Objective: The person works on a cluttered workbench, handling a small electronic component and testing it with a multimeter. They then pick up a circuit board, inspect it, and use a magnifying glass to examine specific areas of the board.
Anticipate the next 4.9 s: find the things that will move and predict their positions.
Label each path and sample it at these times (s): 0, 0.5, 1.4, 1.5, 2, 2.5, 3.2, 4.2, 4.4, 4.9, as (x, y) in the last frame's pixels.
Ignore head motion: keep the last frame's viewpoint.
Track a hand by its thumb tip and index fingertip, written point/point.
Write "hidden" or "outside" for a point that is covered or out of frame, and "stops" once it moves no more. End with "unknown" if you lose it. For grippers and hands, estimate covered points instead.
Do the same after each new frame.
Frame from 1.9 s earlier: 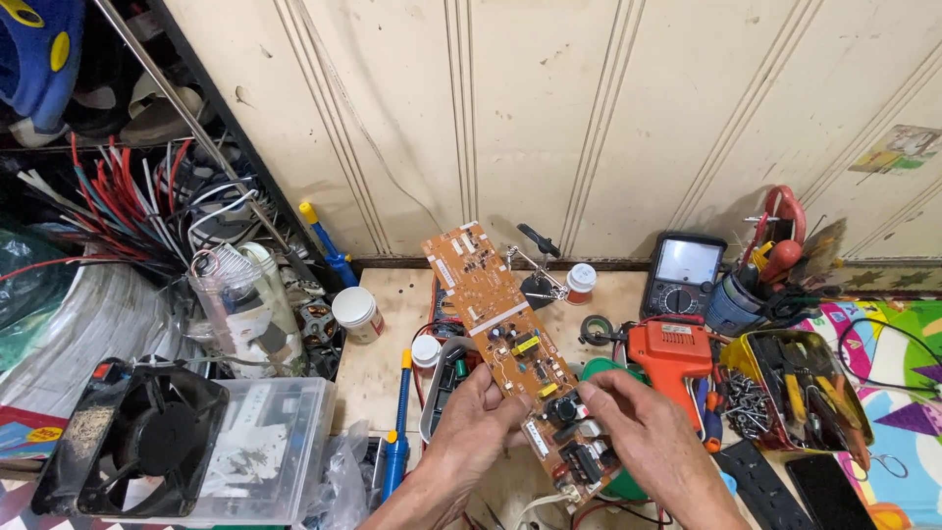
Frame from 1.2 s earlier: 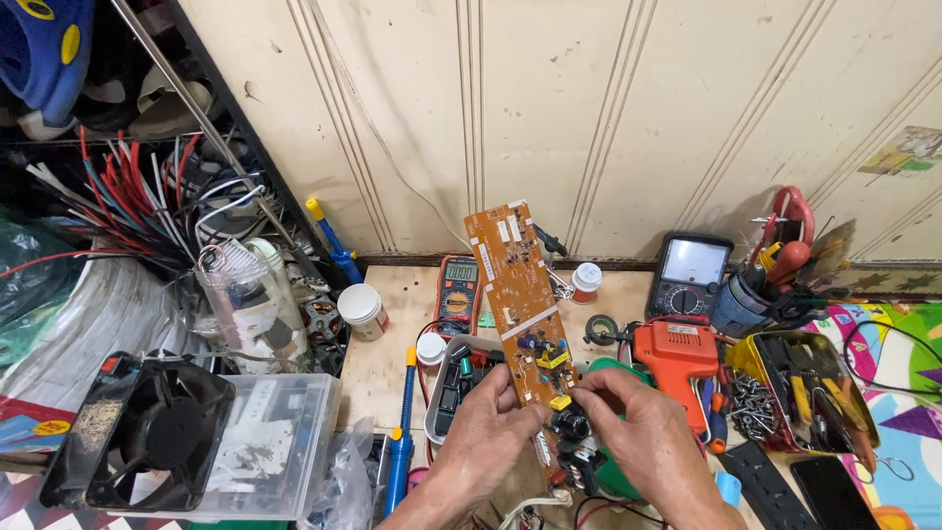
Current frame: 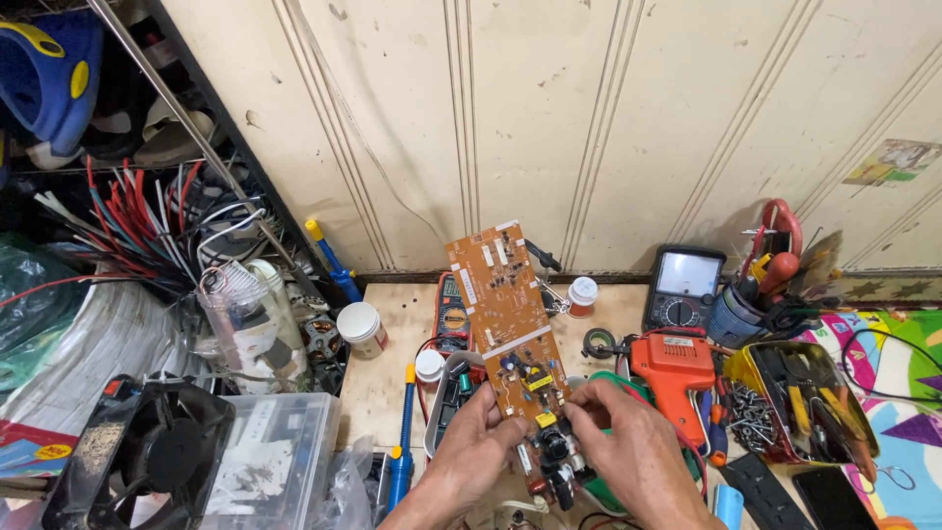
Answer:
long brown circuit board: (518, 353) (503, 348) (493, 357) (493, 359) (488, 369) (490, 372) (496, 413) (499, 408) (508, 391) (520, 379)
left hand: (518, 432)/(528, 390) (507, 411)/(527, 389) (479, 374)/(478, 360) (478, 374)/(480, 359) (479, 376)/(483, 369) (476, 378)/(479, 375) (468, 394)/(476, 401) (471, 400)/(469, 409) (444, 363)/(447, 359) (490, 391)/(506, 395)
right hand: (577, 416)/(579, 411) (543, 461)/(549, 398) (543, 478)/(558, 404) (540, 480)/(556, 405) (531, 487)/(545, 415) (534, 488)/(547, 416) (535, 501)/(537, 439) (534, 505)/(528, 457) (534, 484)/(536, 436) (553, 492)/(544, 435)

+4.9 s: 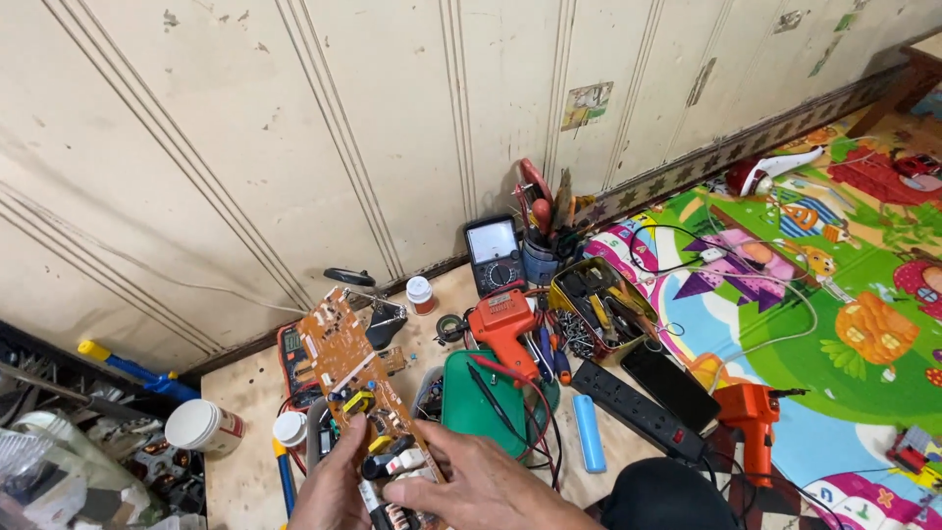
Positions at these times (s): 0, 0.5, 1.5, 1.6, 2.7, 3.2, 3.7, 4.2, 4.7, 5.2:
long brown circuit board: (365, 400) (363, 418) (319, 424) (314, 435) (292, 440) (303, 430) (377, 428) (372, 427) (377, 410) (369, 416)
magnifying glass with cream rim and blue handle: (540, 349) (540, 349) (540, 349) (540, 349) (540, 349) (540, 349) (543, 349) (574, 337) (535, 282) (452, 329)
left hand: (352, 424)/(374, 419) (352, 428)/(374, 434) (307, 438)/(329, 444) (301, 436)/(325, 439) (283, 435)/(301, 440) (290, 435)/(309, 443) (366, 426)/(376, 435) (350, 419)/(369, 423) (341, 413)/(375, 406) (331, 428)/(365, 416)
right hand: (398, 489)/(396, 440) (685, 426)/(684, 402) (629, 270)/(623, 293) (643, 281)/(641, 273) (587, 386)/(580, 390) (574, 375)/(568, 379) (556, 366)/(553, 344) (605, 354)/(601, 349) (545, 340)/(523, 313) (466, 345)/(453, 353)

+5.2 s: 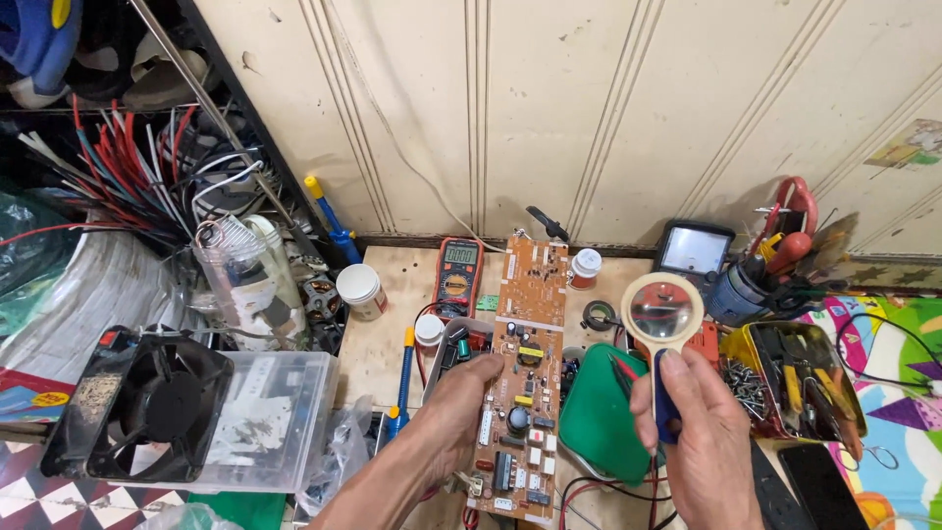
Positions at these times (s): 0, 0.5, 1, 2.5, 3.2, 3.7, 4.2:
long brown circuit board: (527, 368) (525, 383) (526, 399) stops
magnifying glass with cream rim and blue handle: (664, 336) (571, 378) (555, 389) (561, 397) (561, 403) stops
left hand: (492, 361)/(518, 363) (497, 372)/(516, 374) (501, 379)/(521, 384) (501, 384)/(524, 393) (497, 385)/(516, 388) (501, 386)/(511, 387) (501, 385)/(522, 391)
right hand: (675, 361)/(646, 357) (591, 392)/(573, 404) (578, 413)/(558, 410) (585, 428)/(572, 418) (588, 437)/(573, 415) stops

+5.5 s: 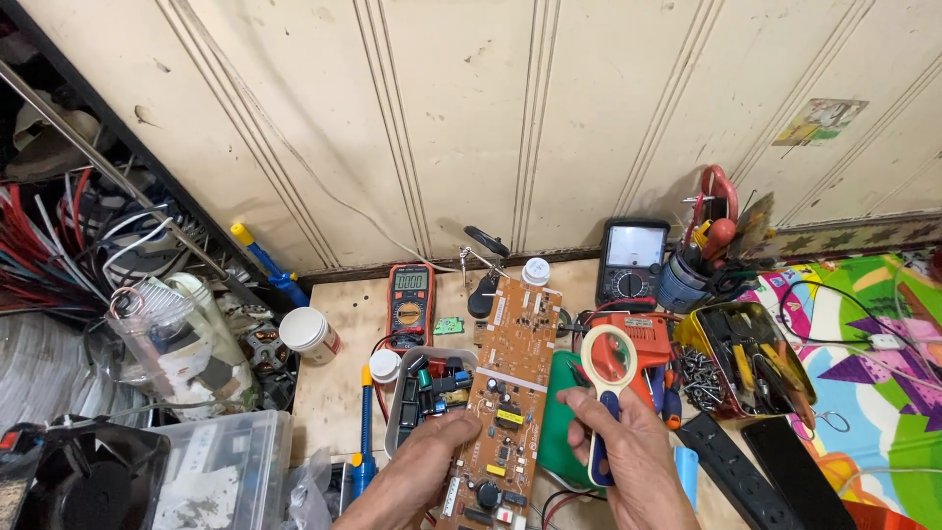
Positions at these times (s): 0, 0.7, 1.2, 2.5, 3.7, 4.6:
long brown circuit board: (508, 400) (520, 401) (520, 401) (517, 423) stops
magnifying glass with cream rim and blue handle: (608, 383) (602, 381) (588, 383) (566, 379) (558, 383) (565, 380)
left hand: (470, 423)/(488, 430) (478, 429)/(499, 440) (490, 435)/(479, 422) (481, 432)/(491, 433) (486, 423)/(500, 452) (488, 433)/(509, 448)
right hand: (575, 396)/(567, 396) (566, 403)/(558, 396) (557, 408)/(551, 392) (542, 415)/(549, 384) (539, 419)/(544, 386) (546, 415)/(552, 391)

